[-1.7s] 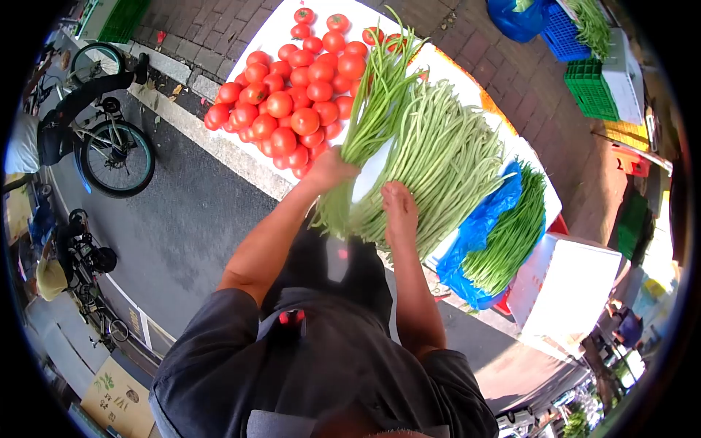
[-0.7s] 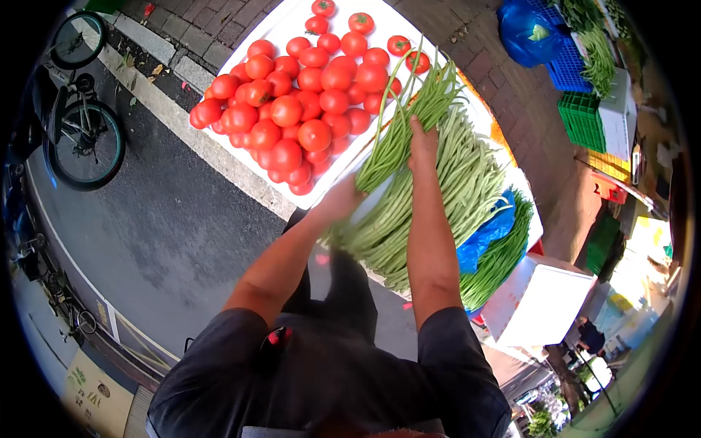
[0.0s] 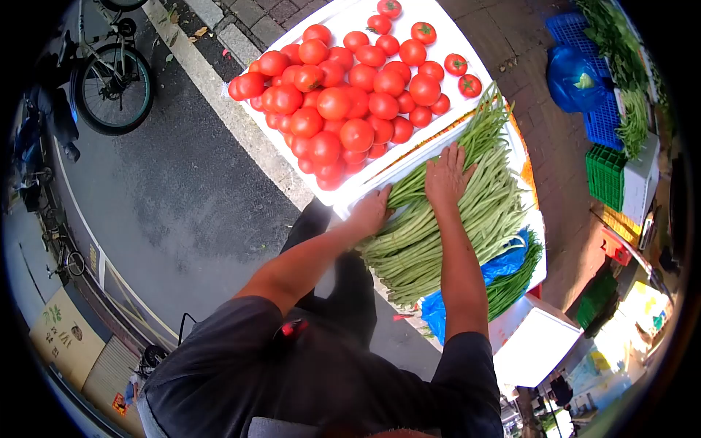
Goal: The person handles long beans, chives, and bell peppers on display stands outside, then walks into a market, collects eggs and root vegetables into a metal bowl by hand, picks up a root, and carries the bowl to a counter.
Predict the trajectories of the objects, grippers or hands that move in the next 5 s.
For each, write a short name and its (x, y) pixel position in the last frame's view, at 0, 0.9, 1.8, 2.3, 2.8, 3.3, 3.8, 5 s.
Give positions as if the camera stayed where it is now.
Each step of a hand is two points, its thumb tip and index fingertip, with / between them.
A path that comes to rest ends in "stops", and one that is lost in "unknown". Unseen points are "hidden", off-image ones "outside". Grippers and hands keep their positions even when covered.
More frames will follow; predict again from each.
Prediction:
bunch of long green beans: (429, 175) (410, 166) stops
left hand: (391, 212)/(388, 187) (327, 212)/(325, 203) (277, 200)/(273, 195) (239, 222)/(240, 222) (217, 237)/(220, 239) (149, 174)/(154, 179) (144, 161)/(149, 168) (146, 36)/(143, 50)
right hand: (433, 161)/(449, 149) (315, 88)/(330, 69) (297, 88)/(310, 67) (363, 210)/(382, 192) (353, 252)/(366, 240) (224, 144)/(237, 135) (196, 31)/(204, 29) unknown

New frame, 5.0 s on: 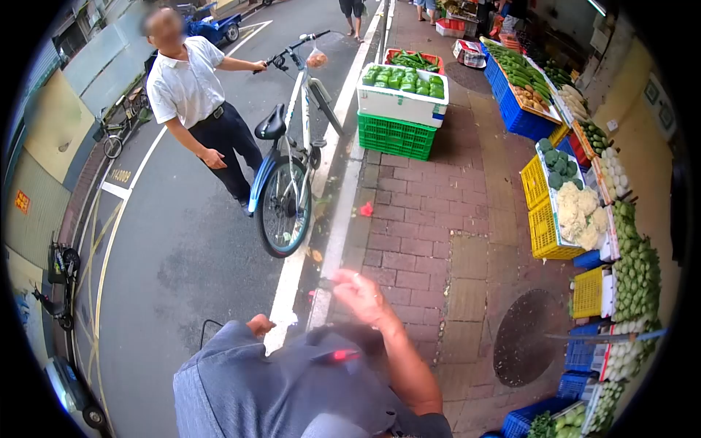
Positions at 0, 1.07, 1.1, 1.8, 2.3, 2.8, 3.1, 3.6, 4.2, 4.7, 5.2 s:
left hand: (276, 325)/(267, 330) (433, 297)/(420, 304) (432, 296)/(420, 302) (407, 222)/(400, 226) (598, 72)/(600, 36) (417, 274)/(404, 278) (417, 300)/(417, 310) (415, 287)/(416, 295) (414, 286)/(416, 293) (429, 284)/(431, 292) (426, 286)/(419, 284)
right hand: (339, 285)/(340, 267) (511, 362)/(511, 361) (521, 354)/(522, 354) (502, 281)/(500, 283) (513, 212)/(511, 214) (502, 239)/(499, 240) (501, 223)/(499, 224) (496, 216)/(494, 218) (495, 218)/(494, 221) (500, 229)/(498, 232) (504, 235)/(503, 238)

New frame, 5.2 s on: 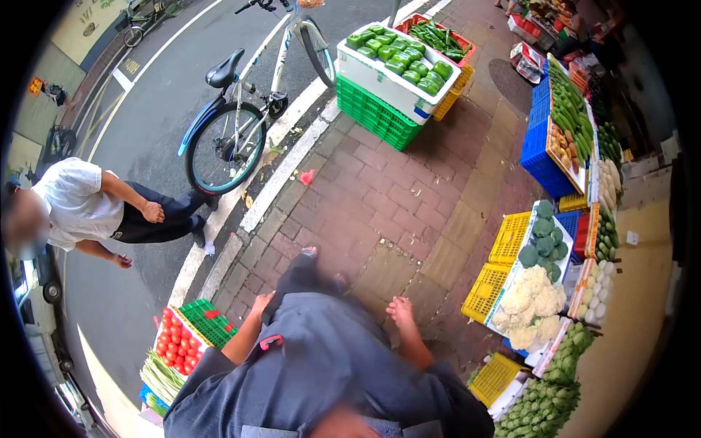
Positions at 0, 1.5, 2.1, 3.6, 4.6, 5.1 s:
left hand: (275, 297)/(276, 291) (323, 178)/(323, 188) (340, 131)/(342, 139) (346, 205)/(349, 207) (368, 245)/(370, 244) (374, 220)/(374, 216)
right hand: (393, 296)/(393, 296) (360, 38)/(361, 31) (352, 34)/(357, 30) (357, 83)/(361, 82) (286, 146)/(285, 146) (237, 194)/(239, 193)

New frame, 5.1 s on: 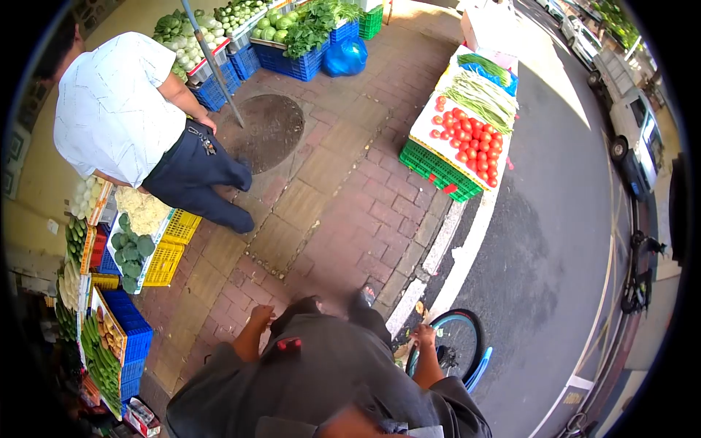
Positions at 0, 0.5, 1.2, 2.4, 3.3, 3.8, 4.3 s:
left hand: (273, 306)/(275, 309) (288, 303)/(288, 306) (259, 341)/(266, 347) (245, 357)/(252, 355) (201, 381)/(208, 379) (171, 387)/(174, 385) (151, 397)/(153, 395)
right hand: (416, 324)/(415, 325) (427, 276)/(427, 276) (361, 263)/(363, 263) (299, 256)/(304, 258) (155, 282)/(159, 281) (129, 330)/(134, 330) (109, 322)/(113, 320)

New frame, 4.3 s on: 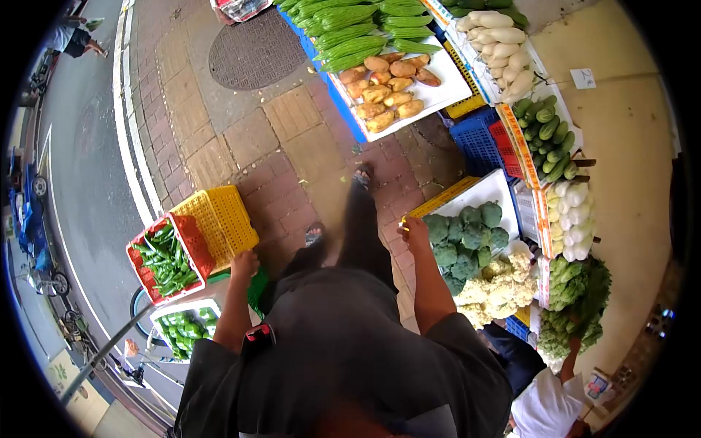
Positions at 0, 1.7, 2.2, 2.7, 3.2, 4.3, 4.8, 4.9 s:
left hand: (249, 250)/(253, 253) (271, 171)/(272, 182) (203, 141)/(207, 147) (174, 114)/(179, 119) (175, 88)/(177, 94) (143, 4)/(145, 6) outside outside
right hand: (408, 216)/(405, 218) (404, 111)/(407, 108) (353, 121)/(359, 129) (297, 49)/(303, 55) (250, 12)/(255, 16) outside outside outside

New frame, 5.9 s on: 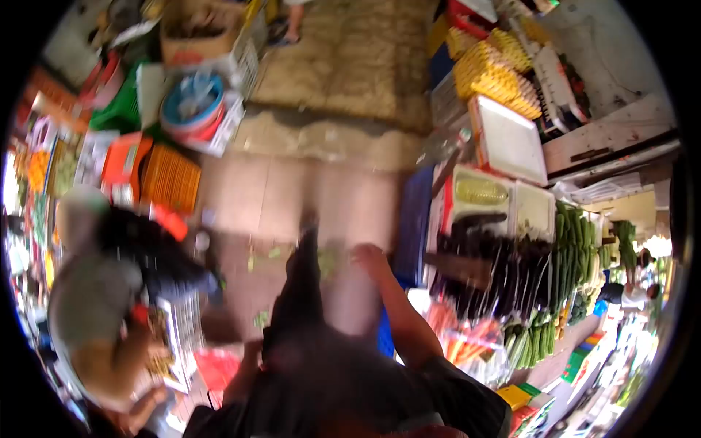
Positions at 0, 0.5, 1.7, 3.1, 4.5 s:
left hand: (261, 331)/(264, 334) (270, 74)/(270, 81) (352, 21)/(352, 26) outside outside
right hand: (356, 254)/(354, 250) (407, 156)/(404, 158) (449, 57)/(449, 60) outside outside

